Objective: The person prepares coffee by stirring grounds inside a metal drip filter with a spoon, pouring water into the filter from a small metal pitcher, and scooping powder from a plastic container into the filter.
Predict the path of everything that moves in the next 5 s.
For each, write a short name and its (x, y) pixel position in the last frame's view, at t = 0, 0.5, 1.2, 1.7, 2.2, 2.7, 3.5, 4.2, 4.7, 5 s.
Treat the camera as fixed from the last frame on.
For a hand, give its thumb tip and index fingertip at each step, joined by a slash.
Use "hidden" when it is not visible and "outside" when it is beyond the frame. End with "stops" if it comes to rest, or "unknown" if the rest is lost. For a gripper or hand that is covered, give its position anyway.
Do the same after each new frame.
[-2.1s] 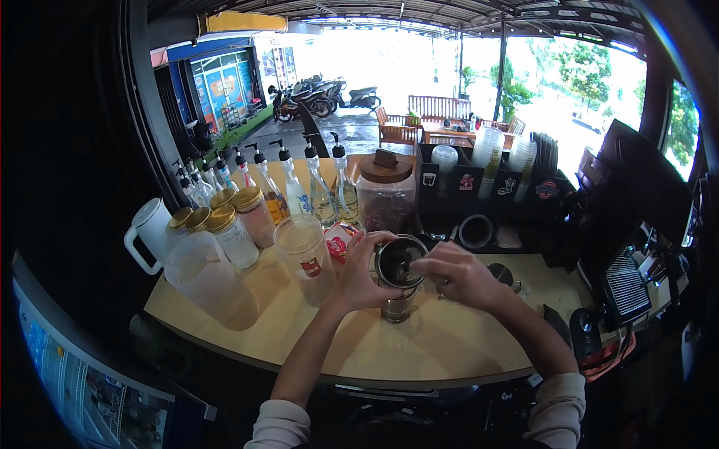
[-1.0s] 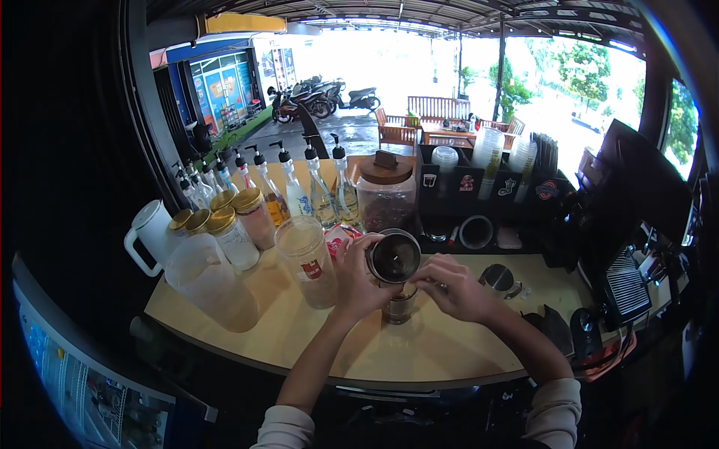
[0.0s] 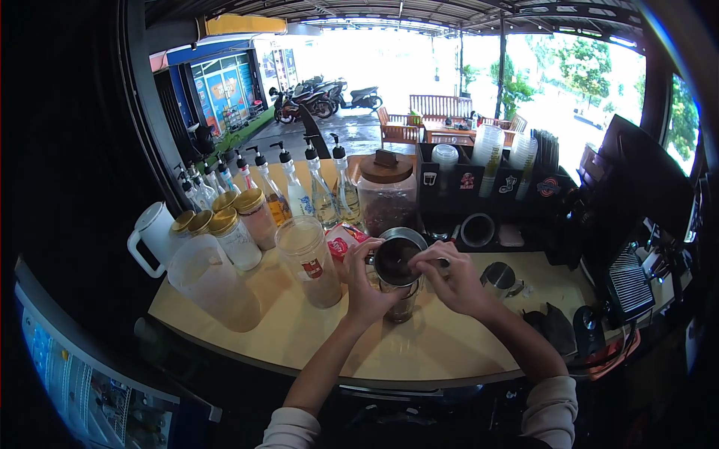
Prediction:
metal drip coffee filter: (399, 259) (400, 261) (398, 262) (399, 264) (399, 272) stops
metal spoon: (418, 266) (419, 268) (417, 264) (425, 247) (417, 258) (409, 263) (379, 253) (372, 249) stops
small metal pitcher: (498, 280) (498, 280) (498, 280) (498, 280) (498, 280) (498, 280) (498, 286) (449, 238) (422, 230) (418, 229)
left hand: (409, 285)/(377, 244) (404, 284)/(383, 241) (401, 289)/(385, 242) (404, 289)/(381, 241) (407, 294)/(385, 250) (405, 272)/(405, 257) (388, 255)/(382, 255) (370, 244)/(366, 242) (372, 241)/(369, 239) (371, 239)/(368, 237)
right hand: (424, 260)/(417, 259) (424, 268)/(419, 269) (417, 265)/(413, 267) (435, 238)/(429, 243) (421, 256)/(419, 254) (404, 269)/(407, 257) (516, 284)/(515, 290) (466, 223)/(479, 223) (432, 215)/(445, 208) (424, 218)/(436, 209)

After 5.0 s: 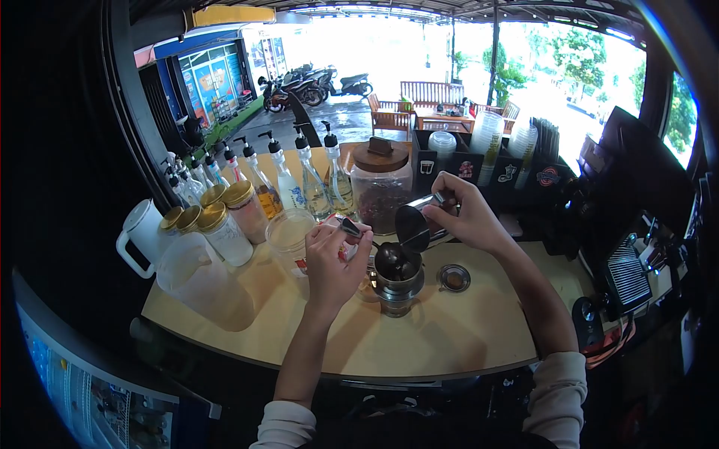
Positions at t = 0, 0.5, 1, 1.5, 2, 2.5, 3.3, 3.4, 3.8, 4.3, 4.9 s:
metal spoon: (372, 241) (368, 239) (368, 240) (367, 241) (375, 246) (374, 248) (376, 254) (376, 255) (432, 259) (416, 270) (422, 262)
small metal pitcher: (420, 224) (413, 222) (411, 223) (427, 223) (411, 232) (441, 238) (494, 276) (492, 276) (522, 295) stops
right hand: (425, 211)/(437, 201) (419, 210)/(434, 200) (417, 207)/(432, 198) (434, 209)/(446, 197) (415, 211)/(429, 200) (449, 216)/(464, 210) (510, 270)/(514, 274) (512, 271)/(514, 272) (443, 270)/(439, 232) (419, 277)/(417, 269) (426, 272)/(423, 263)

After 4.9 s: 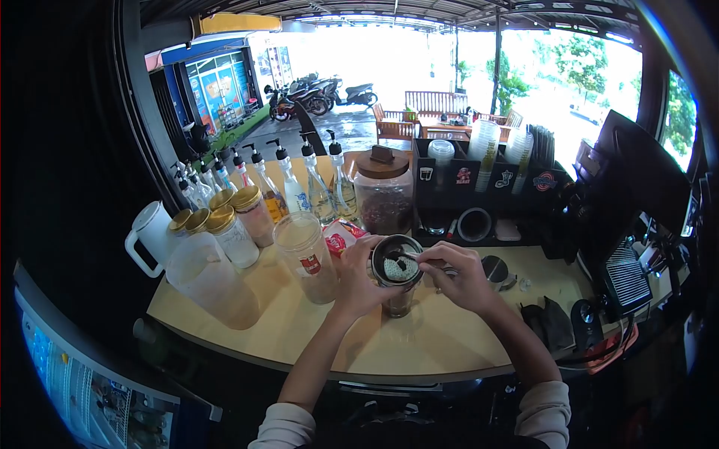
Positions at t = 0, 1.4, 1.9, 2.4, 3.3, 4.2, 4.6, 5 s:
metal spoon: (418, 259) (415, 247) (411, 241) (410, 240) (441, 240) (460, 303) (456, 304) (450, 313)
left hand: (408, 284)/(385, 241) (396, 281)/(383, 234) (397, 285)/(391, 237) (398, 282)/(373, 236) (401, 280)/(383, 236) (406, 277)/(380, 237) (409, 282)/(382, 241) (396, 287)/(365, 243)
right hand: (422, 269)/(420, 260) (418, 243)/(416, 245) (412, 247)/(412, 246) (411, 239)/(408, 241) (461, 234)/(452, 237) (457, 312)/(459, 301) (452, 323)/(454, 307) (448, 319)/(451, 305)

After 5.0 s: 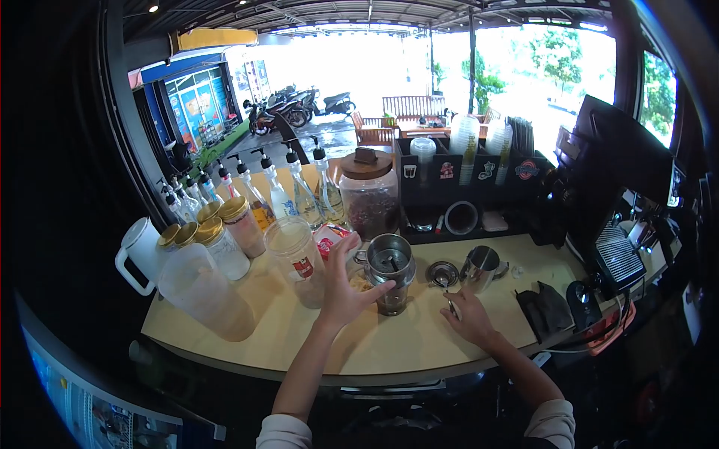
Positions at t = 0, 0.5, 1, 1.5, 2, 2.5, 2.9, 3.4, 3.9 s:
clear plastic container with red label: (297, 262) (297, 257) (306, 259) (313, 266) (313, 267) (314, 267) (307, 259) (304, 266) (301, 265)
white plastic scoop: hidden hidden hidden hidden hidden hidden (303, 256) (344, 236) (415, 244)
left hand: (391, 281)/(356, 240) (319, 284)/(273, 261) (316, 294)/(286, 258) (317, 299)/(288, 260) (315, 298)/(289, 258) (316, 297)/(289, 259) (316, 295)/(286, 262) (324, 303)/(299, 271) (324, 302)/(301, 271)
right hand: (445, 311)/(447, 297) (333, 251)/(325, 242) (305, 260)/(303, 259) (321, 284)/(314, 279) (321, 284)/(317, 277) (315, 274)/(311, 272) (317, 247)/(311, 246) (368, 241)/(365, 230) (439, 255)/(434, 245)

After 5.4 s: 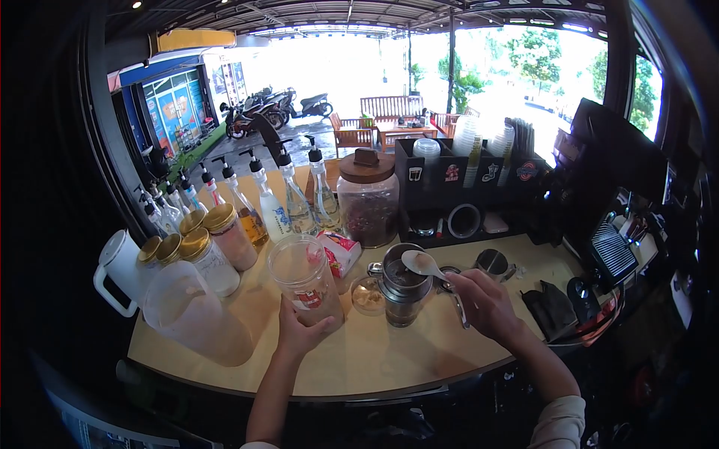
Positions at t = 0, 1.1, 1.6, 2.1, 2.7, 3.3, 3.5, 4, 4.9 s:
small metal pitcher: (491, 266) (491, 266) (491, 266) (487, 272) (495, 262) (452, 234) (440, 233) (432, 233) (428, 234)
left hand: (332, 319)/(303, 289) (332, 320)/(298, 280) (313, 313)/(277, 290) (413, 297)/(371, 249) (414, 297)/(387, 251) (415, 299)/(382, 254) (417, 301)/(384, 257) (416, 302)/(383, 260) unknown
right hand: (462, 292)/(451, 274) (322, 262)/(302, 259) (408, 271)/(396, 253) (507, 266)/(507, 263) (514, 258)/(519, 263) (468, 213)/(482, 211) (451, 212)/(466, 206) (438, 214)/(454, 205) (430, 215)/(445, 206)

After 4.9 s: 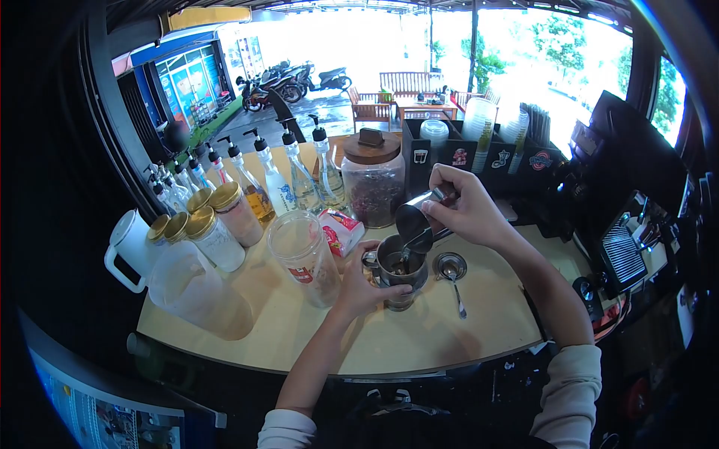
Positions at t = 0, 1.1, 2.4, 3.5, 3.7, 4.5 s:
metal spoon: (457, 294) (457, 294) (457, 294) (423, 249) (413, 247) (416, 249)
small metal pitcher: (419, 224) (423, 215) (493, 256) (501, 249) stops
right hand: (424, 204)/(441, 196) (428, 199)/(443, 189) (513, 251)/(519, 256) (442, 249)/(449, 247) (420, 252)/(423, 245) (426, 248)/(423, 243)

